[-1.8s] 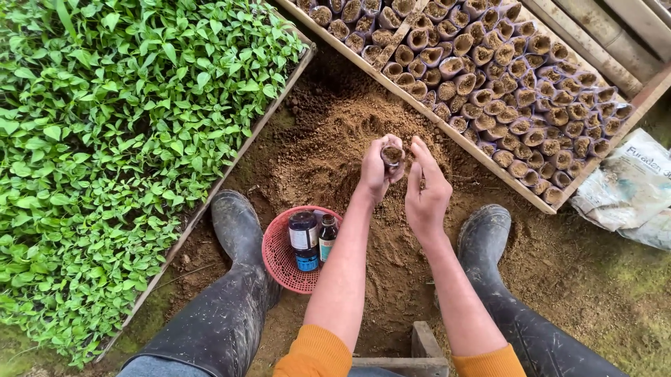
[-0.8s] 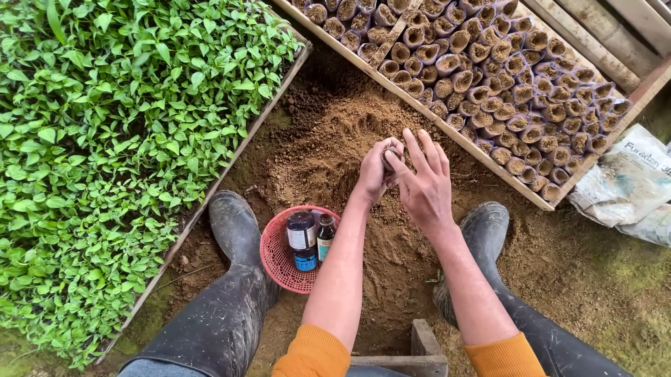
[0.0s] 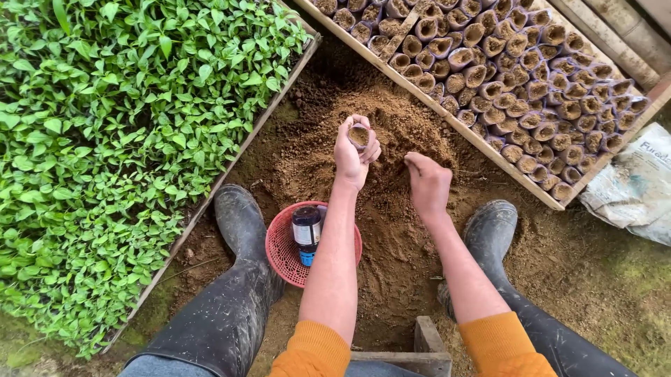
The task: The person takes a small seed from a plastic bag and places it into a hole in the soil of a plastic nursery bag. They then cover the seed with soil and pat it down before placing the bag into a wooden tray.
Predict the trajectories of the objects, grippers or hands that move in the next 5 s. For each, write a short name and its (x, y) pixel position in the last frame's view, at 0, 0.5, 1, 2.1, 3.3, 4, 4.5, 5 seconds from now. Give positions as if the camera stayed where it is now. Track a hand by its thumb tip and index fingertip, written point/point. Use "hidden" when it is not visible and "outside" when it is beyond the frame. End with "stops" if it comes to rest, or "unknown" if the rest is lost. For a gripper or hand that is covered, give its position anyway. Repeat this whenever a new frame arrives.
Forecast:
small soil-filled plastic nursery bag: (359, 137) (396, 151) (399, 150) (405, 152) (401, 172) (435, 165) outside (652, 89)
left hand: (353, 119)/(368, 126) (391, 132)/(406, 141) (393, 133)/(410, 141) (400, 132)/(418, 137) (378, 122)/(416, 166) (384, 132)/(421, 162) (414, 205)/(398, 181) (416, 208)/(402, 183)
right hand: (407, 160)/(402, 158) (404, 160)/(397, 148) (396, 169)/(398, 150) (401, 173)/(403, 142) (426, 165)/(403, 161) (449, 169)/(434, 161) outside (652, 100)/(650, 89)

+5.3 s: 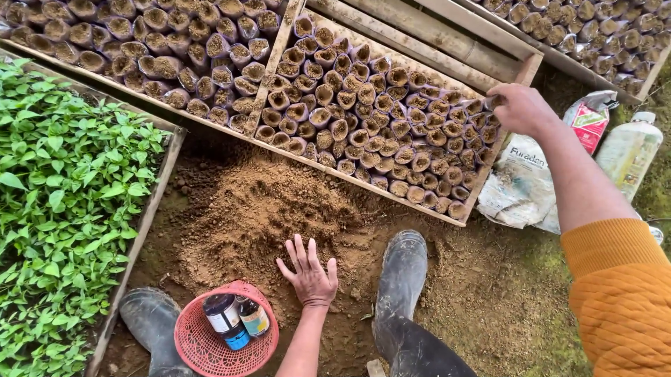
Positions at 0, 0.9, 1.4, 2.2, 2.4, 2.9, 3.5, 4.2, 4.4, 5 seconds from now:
left hand: (332, 259)/(310, 239) (332, 253)/(310, 234) (199, 252)/(225, 219) (210, 223)/(250, 204) (224, 212)/(260, 199) (209, 252)/(258, 237) (142, 340)/(129, 328) (159, 312)/(147, 306) (161, 316)/(141, 310) (162, 322)/(143, 303)
right hand: (502, 111)/(486, 100) (454, 151)/(451, 153) (305, 296)/(267, 305) (309, 279)/(267, 248) (287, 294)/(234, 293) (280, 275)/(262, 241) (224, 326)/(237, 344) (203, 335)/(208, 325) (210, 332)/(216, 324) (214, 323)/(222, 325)

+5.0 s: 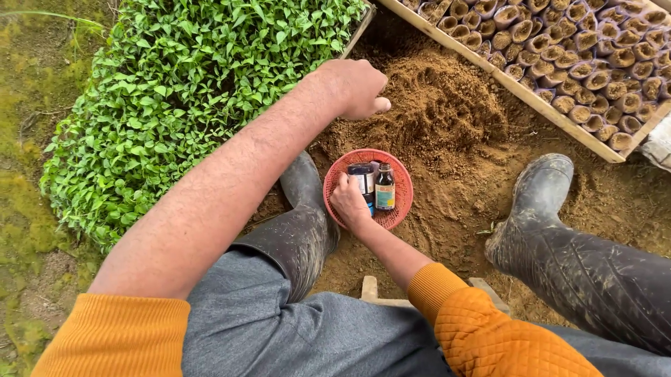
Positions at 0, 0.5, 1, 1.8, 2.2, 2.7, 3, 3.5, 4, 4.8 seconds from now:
small clear plastic nursery bag: hidden hidden hidden (374, 170) (374, 165) (468, 108) (475, 99) (481, 96) (496, 71) (513, 75)
left hand: (389, 110)/(368, 100) (388, 111)/(363, 106) (408, 113)/(388, 109) (400, 109)/(380, 100) (387, 123)/(391, 117) (460, 108)/(458, 109) (469, 100)/(467, 86) (472, 94)/(474, 95) (471, 70)/(473, 73) (503, 71)/(492, 51)
right hand: (345, 197)/(352, 199) (343, 191)/(348, 189) (344, 183)/(348, 195) (341, 189)/(344, 187) (382, 158)/(381, 167) (485, 87)/(476, 81) (483, 96)/(483, 98) (473, 99)/(478, 86) (509, 77)/(516, 41) (527, 76)/(527, 69)

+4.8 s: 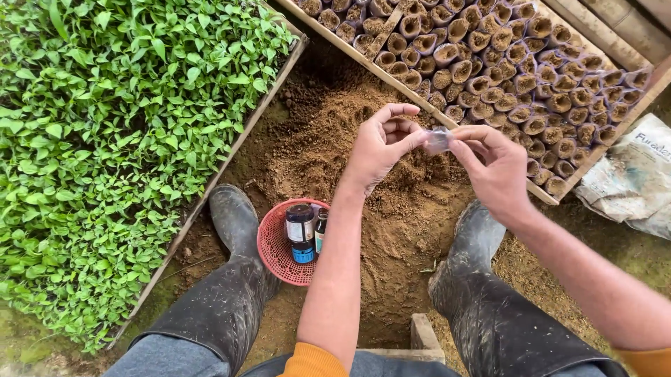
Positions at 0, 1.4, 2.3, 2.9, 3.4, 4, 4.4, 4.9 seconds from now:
small clear plastic nursery bag: (437, 140) (417, 138) (416, 122) (415, 76) (388, 118) (365, 153) (359, 154) (362, 149)
left hand: (426, 137)/(417, 111) (403, 117)/(401, 111) (404, 123)/(395, 110) (424, 60)/(432, 48) (329, 201)/(302, 172) (383, 201)/(353, 182) (377, 204)/(345, 184) (371, 194)/(346, 180)
right hand: (450, 143)/(451, 136) (429, 146)/(429, 144) (399, 146)/(403, 132) (400, 163)/(404, 134) (370, 176)/(330, 164) (381, 162)/(372, 137) (394, 163)/(384, 158) (386, 165)/(378, 139)

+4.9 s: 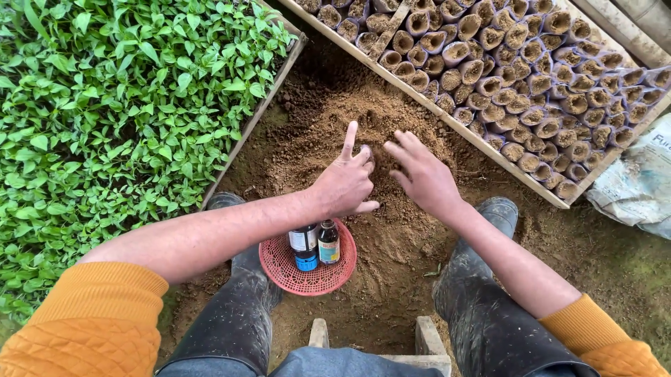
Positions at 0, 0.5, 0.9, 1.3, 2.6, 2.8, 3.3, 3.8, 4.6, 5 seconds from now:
left hand: (376, 203)/(349, 187) (374, 201)/(348, 186) (373, 205)/(347, 186) (378, 204)/(348, 188) (376, 205)/(348, 186) (378, 203)/(350, 185) (375, 222)/(343, 190) (376, 211)/(346, 188) stops
right hand: (392, 171)/(383, 145) (387, 171)/(383, 147) (408, 168)/(397, 166) (390, 168)/(382, 149) (391, 171)/(386, 153) (389, 169)/(378, 152) (388, 166)/(380, 144) (389, 162)/(379, 147) (394, 166)/(388, 150) (403, 178)/(388, 169)

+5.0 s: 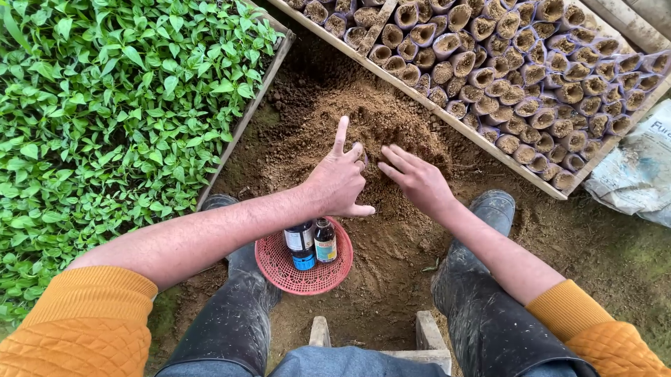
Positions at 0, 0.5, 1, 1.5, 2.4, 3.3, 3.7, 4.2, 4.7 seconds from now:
right hand: (397, 174)/(381, 165) (388, 164)/(380, 149) (390, 155)/(386, 141) (387, 167)/(367, 153) (413, 169)/(398, 165) (408, 160)/(396, 161) (388, 166)/(379, 148) (399, 155)/(390, 146) (406, 176)/(386, 172)

